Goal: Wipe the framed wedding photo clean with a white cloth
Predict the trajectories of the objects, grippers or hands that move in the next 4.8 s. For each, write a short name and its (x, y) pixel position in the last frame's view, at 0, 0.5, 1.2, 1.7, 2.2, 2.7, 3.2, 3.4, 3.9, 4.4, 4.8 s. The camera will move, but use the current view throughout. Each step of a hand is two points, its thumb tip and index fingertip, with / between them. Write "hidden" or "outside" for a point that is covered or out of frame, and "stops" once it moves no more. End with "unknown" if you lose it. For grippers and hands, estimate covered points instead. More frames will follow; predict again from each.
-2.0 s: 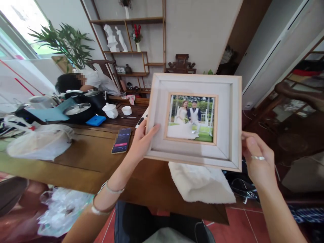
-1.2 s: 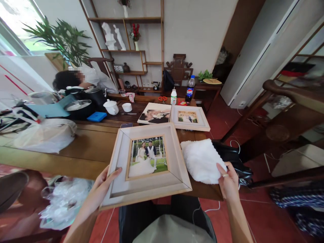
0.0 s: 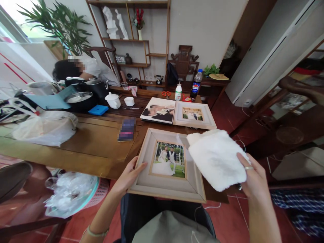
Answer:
white cloth: (218, 158) (188, 150) (174, 153) (146, 143) (146, 134) (142, 163) (155, 131) (150, 145) (152, 136) (152, 171) (157, 137)
left hand: (147, 161)/(147, 158) (149, 157)/(148, 151) (152, 153)/(154, 148) (150, 160)/(156, 159) (152, 148)/(154, 148) (154, 184)/(160, 181) (163, 144)/(164, 143) (159, 165)/(163, 163) (165, 152)/(164, 148) (170, 204)/(171, 193) (174, 153)/(172, 149)
right hand: (237, 154)/(238, 154) (203, 152)/(199, 147) (185, 181)/(187, 168) (197, 159)/(192, 152) (195, 161)/(189, 154) (196, 161)/(190, 152) (196, 161)/(190, 152) (196, 161)/(190, 152) (197, 161)/(188, 153) (195, 158)/(189, 149) (195, 158)/(189, 148)

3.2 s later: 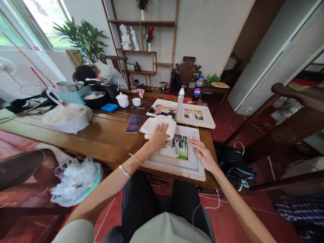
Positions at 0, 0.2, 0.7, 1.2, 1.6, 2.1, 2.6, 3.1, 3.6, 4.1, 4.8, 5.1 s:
white cloth: (158, 128) (154, 139) (156, 131) (154, 162) (161, 133) (165, 162) (179, 128) (159, 127) (172, 162) (176, 158) (158, 126) (156, 124)
left hand: (165, 137)/(167, 137) (162, 153)/(165, 152) (167, 143)/(166, 141) (170, 184)/(171, 176) (175, 145)/(173, 142) (182, 182)/(183, 176) (186, 140)/(188, 139) (167, 137)/(169, 137) (185, 185)/(186, 179) (193, 180)/(191, 172) (159, 131)/(164, 130) (158, 132)/(162, 133)

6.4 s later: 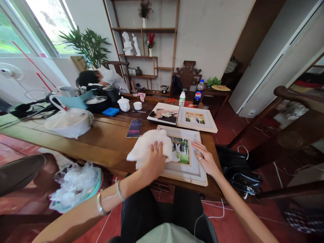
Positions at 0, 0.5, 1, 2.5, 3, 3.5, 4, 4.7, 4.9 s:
white cloth: (150, 146) (154, 131) (151, 159) (169, 132) (177, 169) (180, 159) (160, 146) (180, 130) (165, 129)
left hand: (164, 162)/(164, 157) (168, 140)/(164, 137) (166, 179)/(167, 173) (181, 147)/(181, 142) (195, 195)/(192, 184) (198, 183)/(195, 174) (171, 157)/(172, 155) (186, 140)/(187, 141) (171, 139)/(174, 141)

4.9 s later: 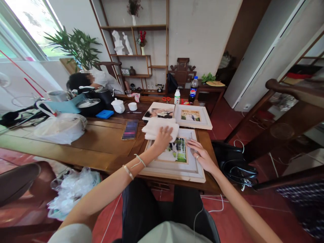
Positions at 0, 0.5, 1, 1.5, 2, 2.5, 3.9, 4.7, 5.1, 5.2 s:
white cloth: (160, 129) (156, 137) (157, 141) (152, 130) (142, 159) (153, 135) (150, 144) (156, 165) (162, 130) (163, 132)
left hand: (167, 139)/(170, 140) (166, 153)/(167, 153) (169, 155)/(169, 152) (159, 142)/(159, 140) (155, 177)/(157, 178) (164, 148)/(164, 146) (164, 155)/(163, 153) (172, 184)/(172, 180) (172, 144)/(173, 139) (174, 145)/(174, 141)

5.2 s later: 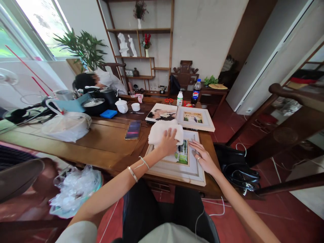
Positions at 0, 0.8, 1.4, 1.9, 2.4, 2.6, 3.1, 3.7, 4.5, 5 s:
white cloth: (166, 133) (166, 133) (175, 170) (178, 159) (147, 146) (158, 121) (179, 131) (149, 124) (148, 155) (155, 126)
left hand: (176, 146)/(177, 142) (177, 144)/(177, 139) (187, 193)/(189, 185) (192, 179)/(192, 174) (158, 155)/(161, 154) (159, 132)/(164, 131) (184, 142)/(186, 142) (153, 135)/(157, 137) (157, 169)/(162, 168) (154, 134)/(160, 134)

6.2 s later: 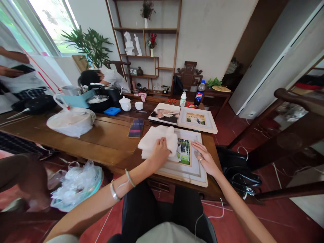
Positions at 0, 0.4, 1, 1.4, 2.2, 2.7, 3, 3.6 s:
white cloth: (158, 141) (154, 152) (156, 141) (154, 153) (160, 170) (163, 131) (163, 163) (167, 132)
left hand: (167, 153)/(167, 150) (165, 167)/(166, 162) (166, 154)/(166, 151) (166, 168)/(167, 163) (177, 195)/(176, 189) (176, 143)/(175, 140) (178, 183)/(178, 177) (179, 145)/(179, 142)

